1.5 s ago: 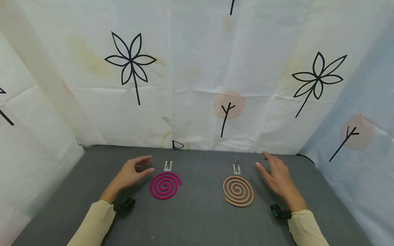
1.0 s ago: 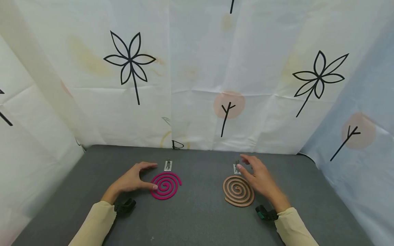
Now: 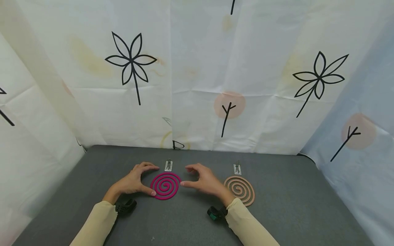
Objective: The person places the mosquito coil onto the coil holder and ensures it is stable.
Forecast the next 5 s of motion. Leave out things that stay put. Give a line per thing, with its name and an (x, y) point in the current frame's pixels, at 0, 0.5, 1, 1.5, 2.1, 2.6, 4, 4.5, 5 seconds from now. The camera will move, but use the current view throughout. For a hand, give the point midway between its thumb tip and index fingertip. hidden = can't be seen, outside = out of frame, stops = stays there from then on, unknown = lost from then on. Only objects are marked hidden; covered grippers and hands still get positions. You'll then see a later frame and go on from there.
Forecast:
pink mosquito coil: (166, 186) (166, 186) (166, 186) (165, 186) (164, 185) (164, 185) (170, 159) (167, 152) (168, 153)
left hand: (156, 181) (155, 183) (155, 185) (156, 187) (156, 185) (155, 175) (159, 150) stops
right hand: (183, 177) (170, 183) (170, 187) (170, 187) (170, 186) (169, 185) (180, 155) (176, 148) (177, 151)

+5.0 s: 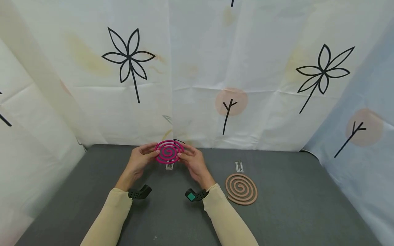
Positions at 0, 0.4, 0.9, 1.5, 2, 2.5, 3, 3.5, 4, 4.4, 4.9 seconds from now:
right hand: (178, 149) (179, 149) (180, 151) (180, 153) (179, 154) stops

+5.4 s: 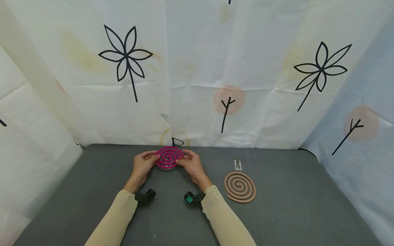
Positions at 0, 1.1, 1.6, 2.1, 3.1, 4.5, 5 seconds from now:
left hand: (157, 154) (152, 152) (148, 147) (160, 144) (198, 162) (233, 181) (234, 186)
right hand: (178, 156) (183, 155) (191, 152) (208, 154) (249, 169) (244, 179) (244, 184)

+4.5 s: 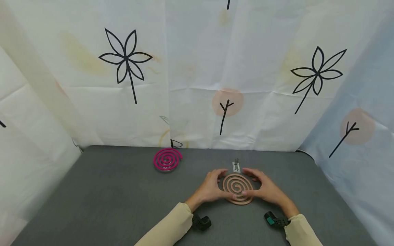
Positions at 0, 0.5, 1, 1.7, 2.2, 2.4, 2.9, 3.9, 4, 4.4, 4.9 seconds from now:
tan mosquito coil: (238, 189) (238, 189) (238, 189) (239, 189) (240, 188) (240, 188) (239, 186) (235, 176) (235, 174) (239, 163) (244, 157)
left hand: (231, 183) (232, 188) (232, 188) (233, 189) (232, 184) (230, 180) (227, 177) (223, 167) (223, 166) (228, 157) (232, 153)
right hand: (242, 181) (242, 186) (243, 182) (245, 177) (246, 177) (246, 177) (245, 175) (243, 170) (243, 168) (249, 156) (253, 151)

